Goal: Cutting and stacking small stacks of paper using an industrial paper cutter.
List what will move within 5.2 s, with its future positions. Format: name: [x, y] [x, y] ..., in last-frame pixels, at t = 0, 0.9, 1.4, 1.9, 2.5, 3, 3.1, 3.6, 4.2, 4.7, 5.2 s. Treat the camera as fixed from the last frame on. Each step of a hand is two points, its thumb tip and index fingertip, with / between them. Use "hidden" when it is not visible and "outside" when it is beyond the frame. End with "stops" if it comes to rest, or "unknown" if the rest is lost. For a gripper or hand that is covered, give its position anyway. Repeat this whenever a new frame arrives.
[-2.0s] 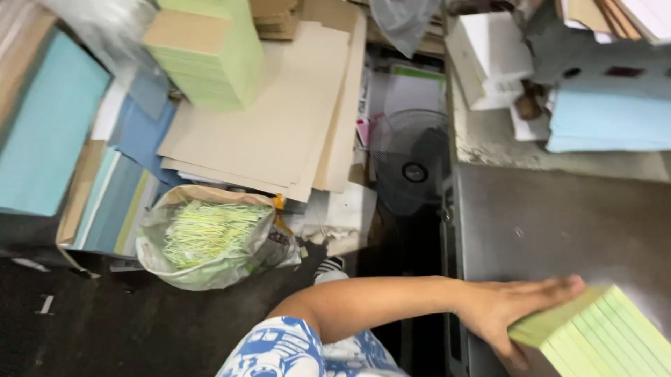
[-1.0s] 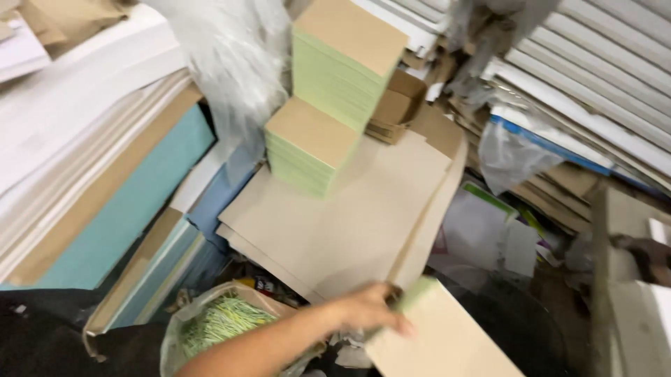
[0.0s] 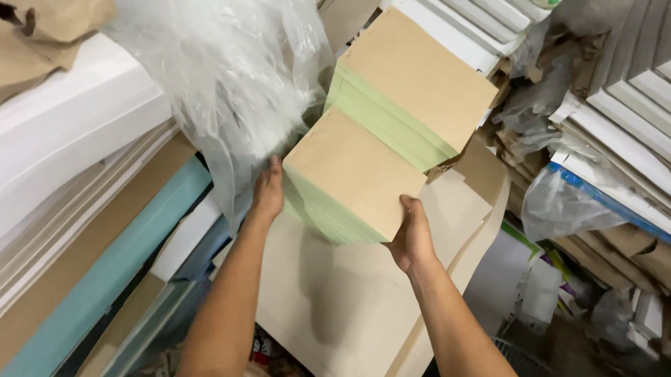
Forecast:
trimmed green paper stack with brown cover: [351, 178] [333, 165] hidden hidden hidden hidden hidden hidden hidden hidden hidden
left hand: [275, 157]/[281, 160] [256, 165]/[265, 159] unknown
right hand: [405, 196]/[390, 193] [406, 212]/[390, 222] unknown

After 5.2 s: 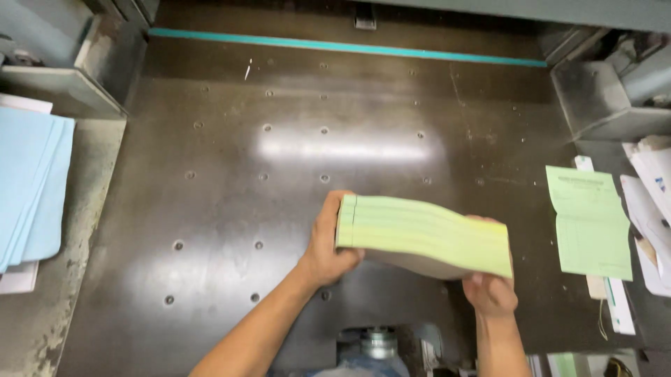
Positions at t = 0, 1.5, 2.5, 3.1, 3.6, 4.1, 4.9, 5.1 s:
green paper pad stack with brown cover: [423, 239] [401, 231] [376, 244] [403, 209] [415, 175] [394, 69] [371, 57] [384, 54]
left hand: [358, 248]/[355, 204] [367, 266]/[344, 217] [332, 266]/[343, 198] [348, 203]/[348, 184] [339, 102]/[329, 88] [315, 101]/[308, 94] [320, 100]/[315, 92] [322, 106]/[319, 95]
right hand: [477, 281]/[478, 223] [426, 263]/[411, 192] [442, 276]/[446, 235] [460, 252]/[460, 219] [421, 215]/[416, 207] [384, 59]/[382, 65] [387, 12]/[372, 22] [393, 25]/[378, 45]

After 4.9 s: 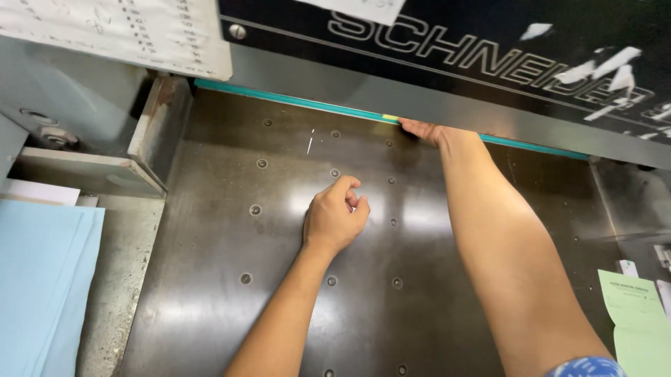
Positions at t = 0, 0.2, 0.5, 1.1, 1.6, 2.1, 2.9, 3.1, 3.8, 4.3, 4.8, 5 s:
green paper pad stack with brown cover: [391, 117] [443, 107] stops
left hand: [365, 197]/[357, 185] [362, 200]/[358, 185] [370, 204]/[366, 188] outside outside outside outside outside outside outside outside outside
right hand: [432, 92]/[413, 99] [437, 106]/[416, 123] [508, 308]/[498, 307] outside outside outside outside outside outside outside unknown

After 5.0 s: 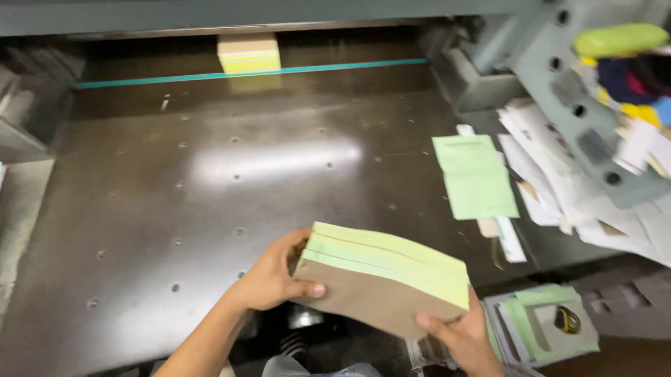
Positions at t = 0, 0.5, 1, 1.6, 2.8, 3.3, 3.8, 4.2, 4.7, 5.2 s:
green paper pad stack with brown cover: [380, 281] [284, 206] [287, 204] [298, 212] [266, 211] [294, 216] [285, 215] [314, 217] [341, 171] [304, 76]
left hand: [327, 292]/[331, 236] [255, 237]/[242, 190] [249, 237]/[240, 198] [289, 241]/[270, 179] [251, 248]/[233, 200] [252, 252]/[248, 204] [224, 254]/[219, 205] [263, 200]/[272, 179] [325, 118]/[318, 118] [234, 92]/[230, 93]
right hand: [424, 315]/[439, 274] [353, 242]/[357, 196] [356, 234]/[355, 191] [353, 239]/[357, 209] [352, 236]/[349, 186] [347, 242]/[349, 205] [354, 239]/[352, 205] [386, 262]/[391, 236] [378, 215]/[375, 223] [328, 97]/[329, 105]

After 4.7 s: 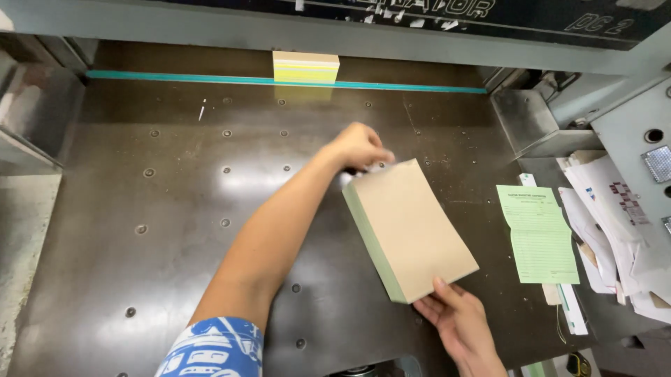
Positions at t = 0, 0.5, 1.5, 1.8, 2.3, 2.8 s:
green paper pad stack with brown cover: [409, 230] [368, 108] hidden hidden hidden hidden
left hand: [386, 159]/[373, 154] [278, 110]/[272, 109] [257, 75]/[249, 73] [263, 77]/[249, 67] [268, 100]/[250, 84] [280, 92]/[272, 82]
right hand: [439, 279]/[427, 281] [382, 129]/[379, 135] [372, 74]/[368, 79] [373, 81]/[369, 82] [377, 84]/[372, 85] [337, 94]/[345, 81]

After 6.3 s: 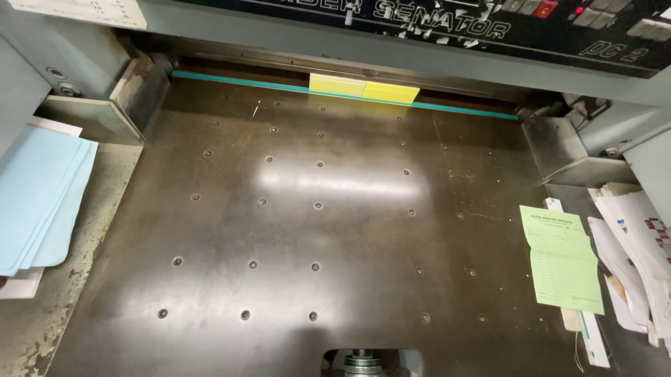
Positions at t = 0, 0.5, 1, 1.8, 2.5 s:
bunch of green paper trimmings: hidden [368, 106] [368, 106] [363, 110] [359, 137]

